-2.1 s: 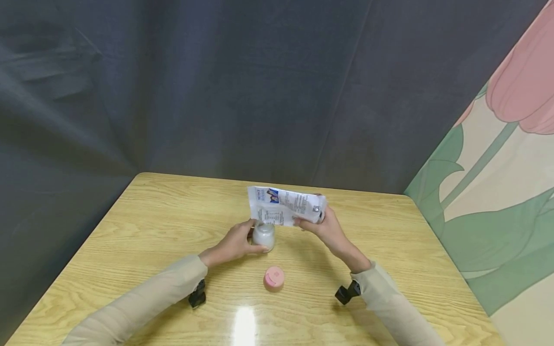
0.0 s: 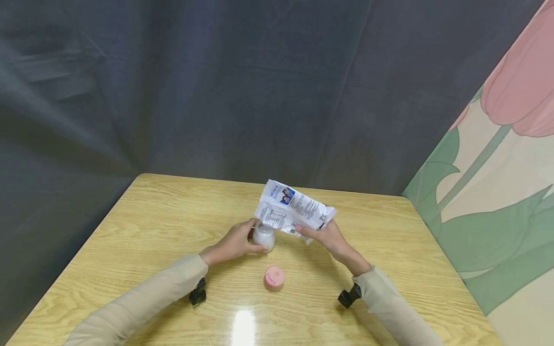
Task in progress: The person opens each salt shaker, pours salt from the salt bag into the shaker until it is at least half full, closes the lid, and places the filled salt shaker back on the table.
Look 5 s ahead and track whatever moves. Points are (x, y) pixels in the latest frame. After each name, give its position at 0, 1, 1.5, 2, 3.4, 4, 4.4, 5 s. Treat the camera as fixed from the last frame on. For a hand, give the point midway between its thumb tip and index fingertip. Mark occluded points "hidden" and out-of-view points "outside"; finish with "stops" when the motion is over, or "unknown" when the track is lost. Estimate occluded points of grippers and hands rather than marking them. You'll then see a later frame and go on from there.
white printed salt bag: (293, 210) (296, 213) (301, 211) (303, 208) (304, 207) (306, 208) (313, 208) (323, 222)
left hand: (273, 234) (273, 234) (275, 224) (287, 220) (289, 218) (291, 218) (295, 220) (306, 224)
right hand: (305, 219) (307, 224) (311, 221) (311, 220) (311, 220) (318, 220) (326, 219) (332, 228)

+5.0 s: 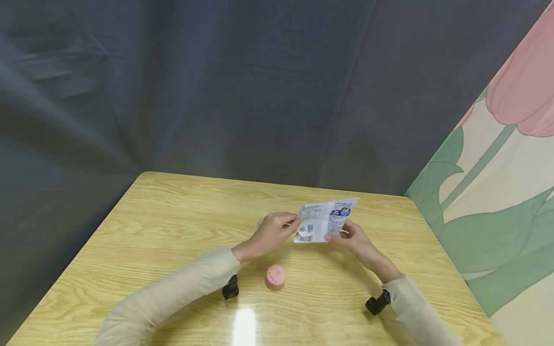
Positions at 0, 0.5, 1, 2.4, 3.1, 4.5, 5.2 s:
white printed salt bag: (325, 221) (327, 232) (329, 236) (327, 233) stops
left hand: (307, 223) (312, 233) (314, 240) (317, 241) (313, 232) (307, 225) (292, 221)
right hand: (333, 228) (337, 239) (340, 243) (339, 244) (344, 243) (354, 243) (330, 251)

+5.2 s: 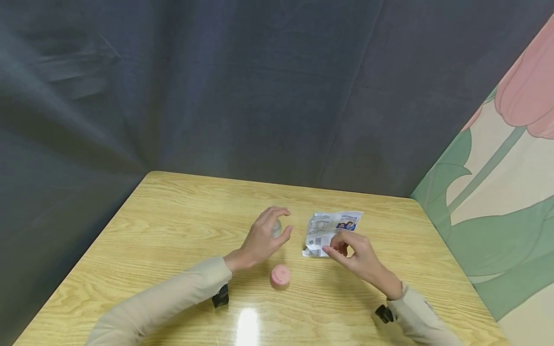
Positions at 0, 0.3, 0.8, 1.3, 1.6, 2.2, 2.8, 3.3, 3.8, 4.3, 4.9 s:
pink salt shaker lid: (280, 276) (280, 276) (280, 276) (280, 276) (280, 276) (279, 276) (279, 276) (279, 274) (280, 259) (280, 237) (277, 222)
left hand: (297, 221) (291, 219) (285, 220) (283, 225) (281, 228) stops
right hand: (335, 251) (324, 254) (306, 260) (294, 269) (286, 274) (282, 279) (281, 279) (282, 276) (282, 257) (285, 236) (280, 222)

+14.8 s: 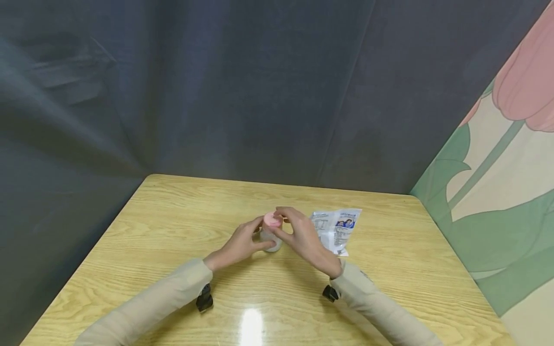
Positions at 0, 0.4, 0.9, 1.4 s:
left hand: (281, 230) (277, 227) (267, 224) (257, 221)
right hand: (278, 221) (285, 221) (299, 223) (323, 217)

